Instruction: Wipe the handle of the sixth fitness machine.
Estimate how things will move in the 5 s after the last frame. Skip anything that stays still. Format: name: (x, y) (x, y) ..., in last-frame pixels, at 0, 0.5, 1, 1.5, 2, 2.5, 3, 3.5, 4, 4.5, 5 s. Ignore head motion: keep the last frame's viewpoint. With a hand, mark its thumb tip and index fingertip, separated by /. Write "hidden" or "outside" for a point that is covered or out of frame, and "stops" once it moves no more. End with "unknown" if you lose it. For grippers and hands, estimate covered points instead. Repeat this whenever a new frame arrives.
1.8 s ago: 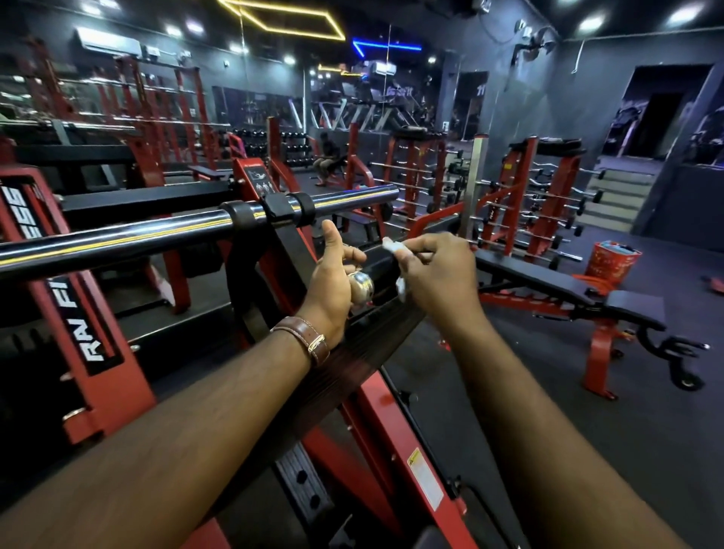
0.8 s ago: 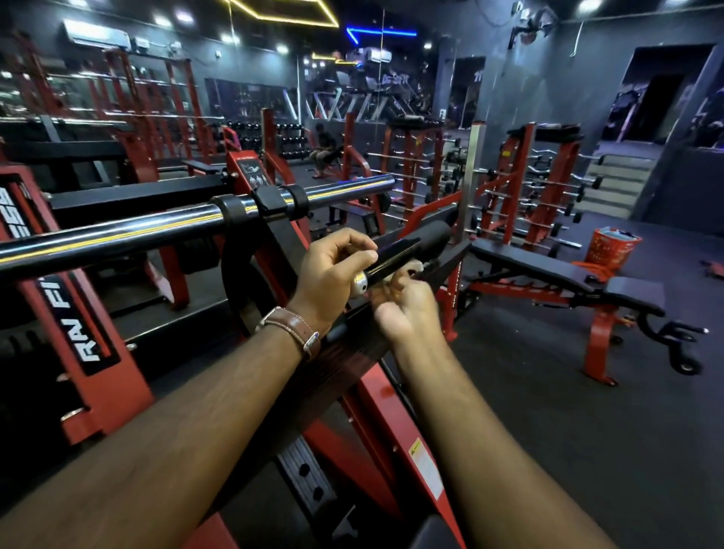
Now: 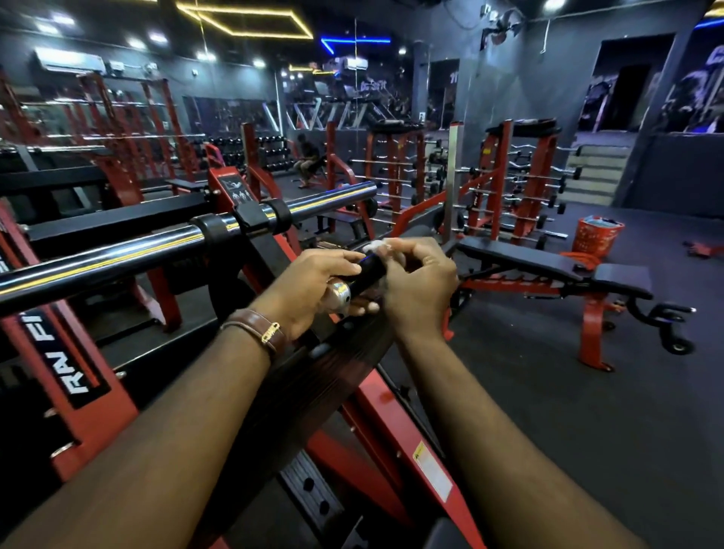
crumpled white wipe: (379, 249) (368, 250) (383, 237) (395, 239) (395, 236) (395, 241) (427, 224) (388, 268) (430, 217) (401, 231) (419, 226)
left hand: (356, 273)/(372, 266) (371, 272)/(379, 269) (356, 261)/(341, 259) (351, 260)/(346, 270) (380, 258)/(350, 274) (382, 269)/(366, 250) (381, 275)/(364, 259) (378, 267)/(367, 254) (372, 265)/(371, 254) (392, 265)/(374, 249) (403, 265)/(377, 250)
right hand: (380, 252)/(380, 247) (393, 263)/(376, 247) (408, 244)/(393, 232) (402, 248)/(387, 242) (416, 243)/(402, 236) (413, 249)/(401, 240) (435, 233)/(428, 222) (385, 271)/(394, 254) (429, 230)/(428, 220) (430, 249)/(414, 224) (431, 239)/(423, 222)

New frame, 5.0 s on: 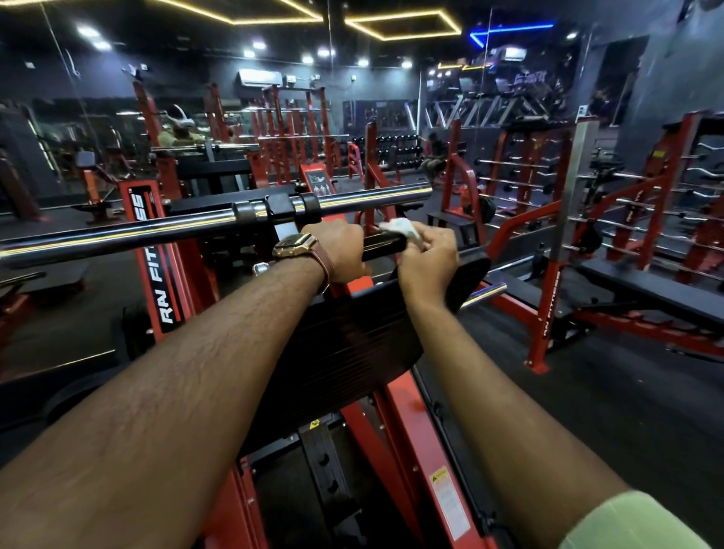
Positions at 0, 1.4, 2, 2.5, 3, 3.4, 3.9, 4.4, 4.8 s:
crumpled white wipe: (403, 230) (386, 271) (382, 280) (390, 267) (406, 250) (420, 234) (419, 226) (420, 254) (418, 254)
left hand: (371, 266)/(351, 247) (388, 252)/(375, 229) (384, 255)/(373, 242) (383, 250)/(379, 241) (385, 250)/(382, 240) (385, 252)/(380, 239) (388, 252)/(381, 241) stops
right hand: (414, 245)/(410, 226) (404, 266)/(401, 265) (396, 263)/(397, 265) (409, 267)/(411, 269) (416, 258)/(410, 260) (423, 244)/(421, 242) (431, 252)/(422, 233) (396, 270)/(405, 255) (393, 270)/(402, 255)

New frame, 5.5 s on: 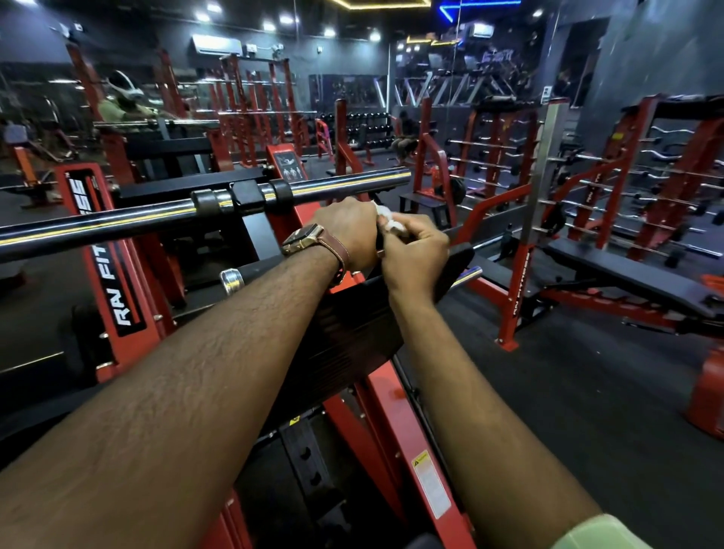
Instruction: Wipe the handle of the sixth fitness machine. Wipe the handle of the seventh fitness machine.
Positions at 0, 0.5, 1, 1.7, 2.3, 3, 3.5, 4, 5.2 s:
crumpled white wipe: (388, 220) (422, 238) (407, 256) (428, 252) (390, 215) (382, 300) (378, 430) outside hidden
left hand: (377, 247)/(370, 230) (371, 247)/(367, 228) (374, 250)/(366, 229) (375, 248)/(364, 225) (346, 263)/(319, 258) (354, 279)/(339, 281) (370, 445)/(381, 408) outside unknown
right hand: (386, 222)/(389, 217) (413, 238)/(415, 241) (386, 260)/(390, 253) (412, 258)/(421, 249) (403, 222)/(401, 225) (387, 306)/(377, 300) (394, 422)/(382, 421) outside unknown

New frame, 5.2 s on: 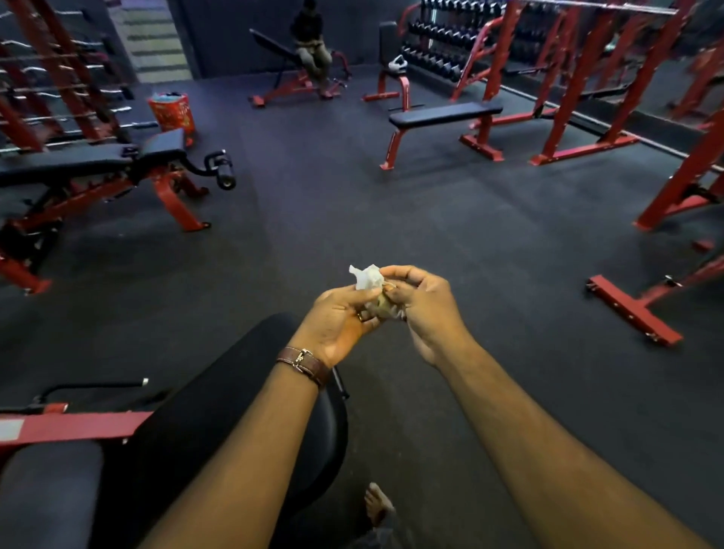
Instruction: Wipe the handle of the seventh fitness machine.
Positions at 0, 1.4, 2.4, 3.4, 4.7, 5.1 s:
crumpled white wipe: (374, 289) (296, 132) (123, 118) outside (39, 385) (41, 386)
left hand: (380, 291)/(387, 280) (290, 136)/(283, 123) (122, 124)/(114, 116) outside (51, 376)/(48, 380) (67, 378)/(53, 386)
right hand: (388, 286)/(383, 272) (299, 133)/(287, 119) (120, 116)/(117, 118) outside (36, 389)/(46, 386) (41, 389)/(45, 388)

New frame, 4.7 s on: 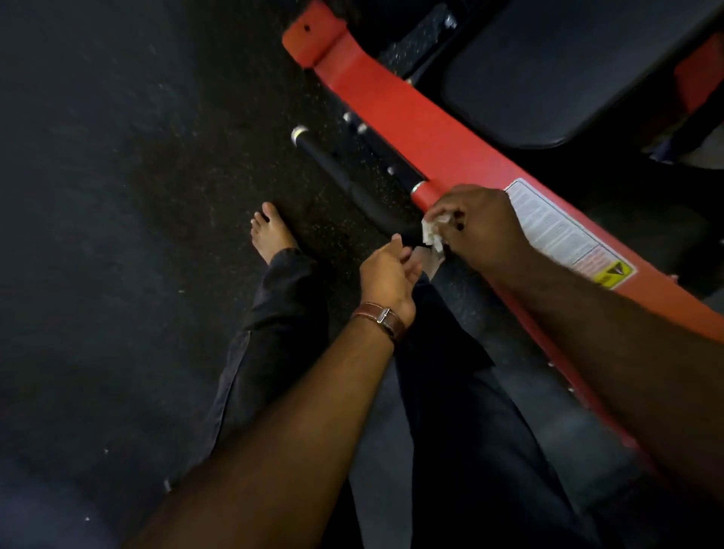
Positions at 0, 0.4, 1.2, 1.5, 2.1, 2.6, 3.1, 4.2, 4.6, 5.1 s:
crumpled white wipe: (433, 232) (425, 240) (407, 242) (395, 245) (405, 247) (385, 202) (370, 235) (403, 211) (394, 206) (372, 227)
left hand: (401, 241)/(407, 243) (382, 225)/(408, 234) (371, 227)/(399, 229) (359, 227)/(396, 230) (360, 232)/(386, 231) (380, 235)/(389, 226) (355, 226)/(386, 220) (342, 221)/(376, 221) (338, 216)/(368, 214) (332, 218)/(371, 213)
right hand: (444, 227)/(429, 216) (431, 234)/(426, 228) (419, 239)/(414, 241) (417, 254)/(421, 255) (406, 233)/(406, 240) (396, 206)/(390, 208) (373, 230)/(381, 232) (405, 207)/(404, 205) (393, 210)/(398, 203) (383, 214)/(373, 213)

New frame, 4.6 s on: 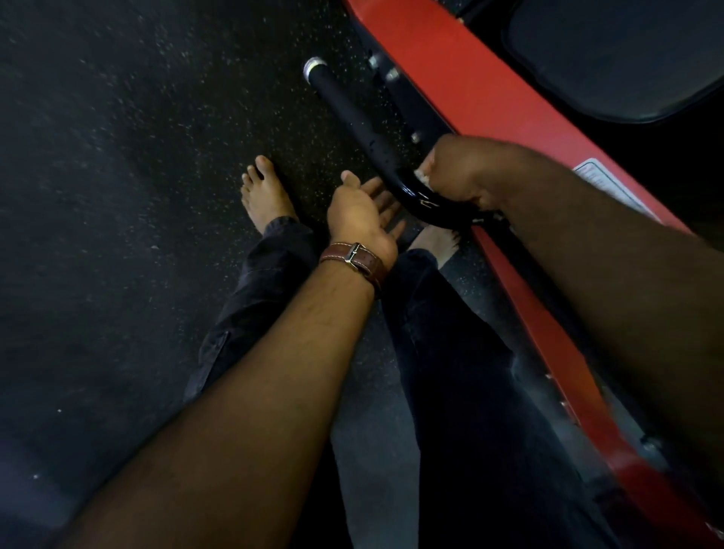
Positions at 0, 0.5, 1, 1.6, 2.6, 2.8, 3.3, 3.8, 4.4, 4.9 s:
crumpled white wipe: (422, 177) (395, 196) (374, 177) (398, 150) (362, 158) (354, 159) (379, 142) (386, 122) (344, 148) (343, 115)
left hand: (352, 177)/(389, 181) (343, 178)/(393, 180) (331, 191)/(391, 181) (353, 184)/(369, 179) (289, 188)/(292, 196) (293, 190)/(291, 202) (332, 168)/(381, 175) (340, 172)/(383, 179) unknown
right hand: (421, 181)/(426, 174) (412, 182)/(399, 179) (380, 175)/(385, 169) (407, 171)/(385, 173) (370, 177)/(376, 166) (362, 156)/(367, 152) (388, 147)/(383, 138) (390, 144)/(380, 135) (346, 129)/(354, 125) (372, 120)/(361, 114)

